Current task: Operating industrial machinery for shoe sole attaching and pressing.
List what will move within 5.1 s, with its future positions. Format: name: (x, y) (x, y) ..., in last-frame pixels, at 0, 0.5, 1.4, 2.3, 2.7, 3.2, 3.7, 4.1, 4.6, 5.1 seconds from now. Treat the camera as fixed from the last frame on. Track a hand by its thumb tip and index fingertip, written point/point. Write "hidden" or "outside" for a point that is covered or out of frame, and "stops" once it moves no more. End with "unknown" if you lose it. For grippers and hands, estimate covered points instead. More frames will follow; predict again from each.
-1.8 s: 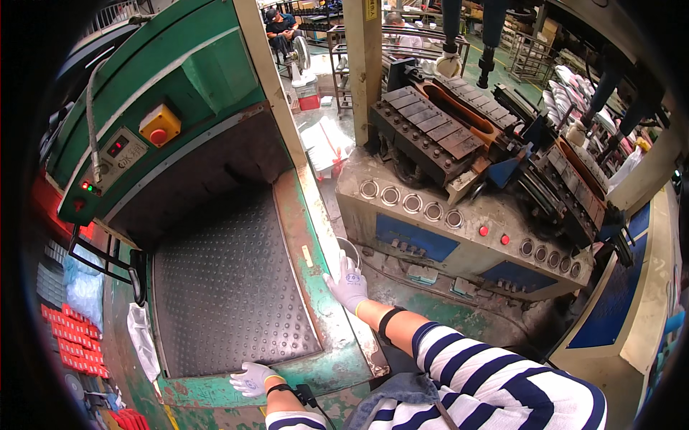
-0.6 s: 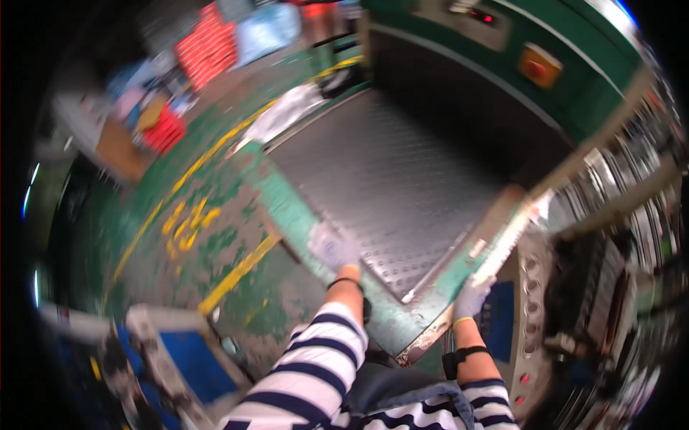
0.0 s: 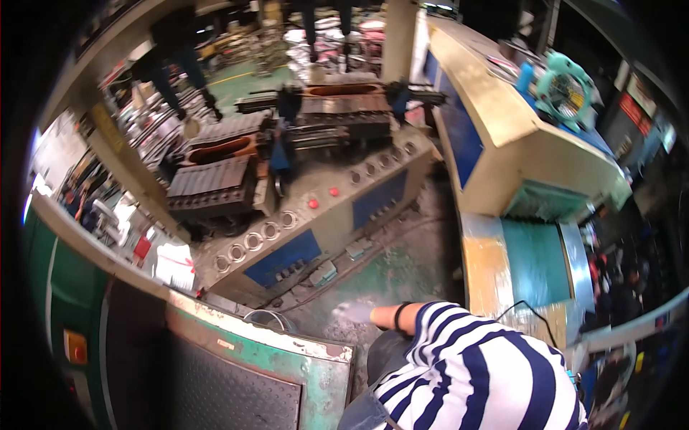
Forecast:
left hand: (293, 425)/outside (274, 375)/(256, 368) (281, 341)/(254, 341) (292, 339)/(268, 334) (300, 329)/(276, 326) (294, 334)/(272, 335) (301, 349)/(274, 352) (343, 330)/(316, 328) (353, 328)/(327, 328) (346, 338)/(320, 339)
right hand: (341, 317)/(334, 312) (464, 301)/(468, 293) (467, 264)/(479, 253) (458, 246)/(470, 230) (458, 245)/(468, 230) (457, 241)/(464, 232) (541, 250)/(535, 253) (589, 216)/(590, 217) (602, 197)/(603, 198) (602, 196)/(604, 197)

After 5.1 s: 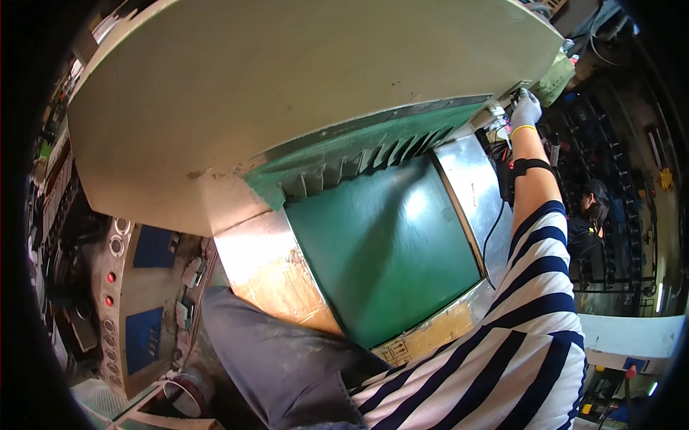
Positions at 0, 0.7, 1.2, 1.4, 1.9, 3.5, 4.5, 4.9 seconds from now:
right hand: (521, 88)/(524, 88) (519, 86)/(524, 87) (521, 86)/(524, 88) (521, 85)/(523, 86) (443, 162)/(430, 170) (249, 281)/(246, 261) stops

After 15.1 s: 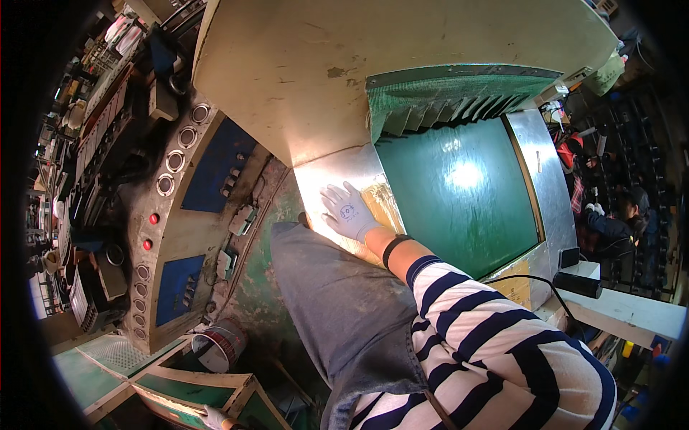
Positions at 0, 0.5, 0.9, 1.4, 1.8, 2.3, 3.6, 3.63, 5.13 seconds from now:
green fabric strip curtain: (454, 98) (454, 98) (454, 98) (454, 98) (454, 98) (454, 98) (454, 98) (454, 98) (448, 81)
right hand: (325, 216)/(325, 198) (325, 216)/(325, 198) (326, 217)/(323, 196) (326, 217)/(323, 196) (323, 219)/(322, 199) (319, 218)/(317, 196) (322, 219)/(319, 198) (321, 219)/(318, 198) (419, 103)/(420, 94)

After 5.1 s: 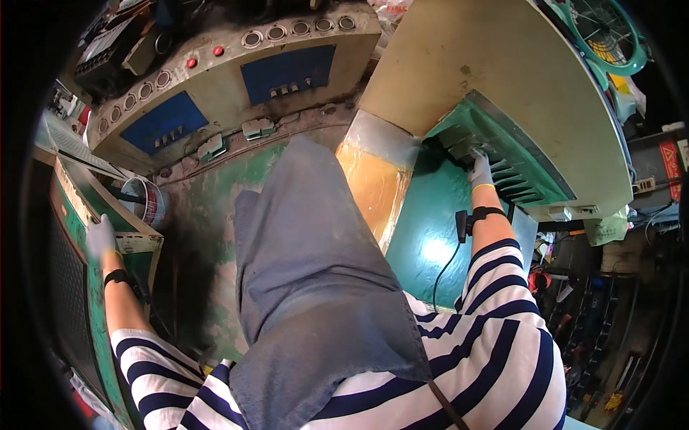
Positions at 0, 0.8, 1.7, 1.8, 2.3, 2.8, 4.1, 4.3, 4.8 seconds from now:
green fabric strip curtain: (497, 150) (530, 127) (521, 147) (525, 149) (531, 162) (531, 177) (527, 163) (516, 147) (500, 130)
left hand: (101, 215)/(89, 217) (98, 212)/(90, 218) (105, 212)/(89, 215) (107, 210)/(89, 216) (125, 170)/(115, 159) (363, 117)/(369, 117) (520, 98)/(524, 106) (526, 88)/(530, 98) (531, 77)/(533, 86)
right hand: (468, 148)/(471, 146) (546, 123)/(535, 110) (538, 130)/(523, 120) (542, 128)/(525, 117) (536, 129)/(520, 119) (524, 143)/(510, 134) (440, 321)/(457, 326) stops

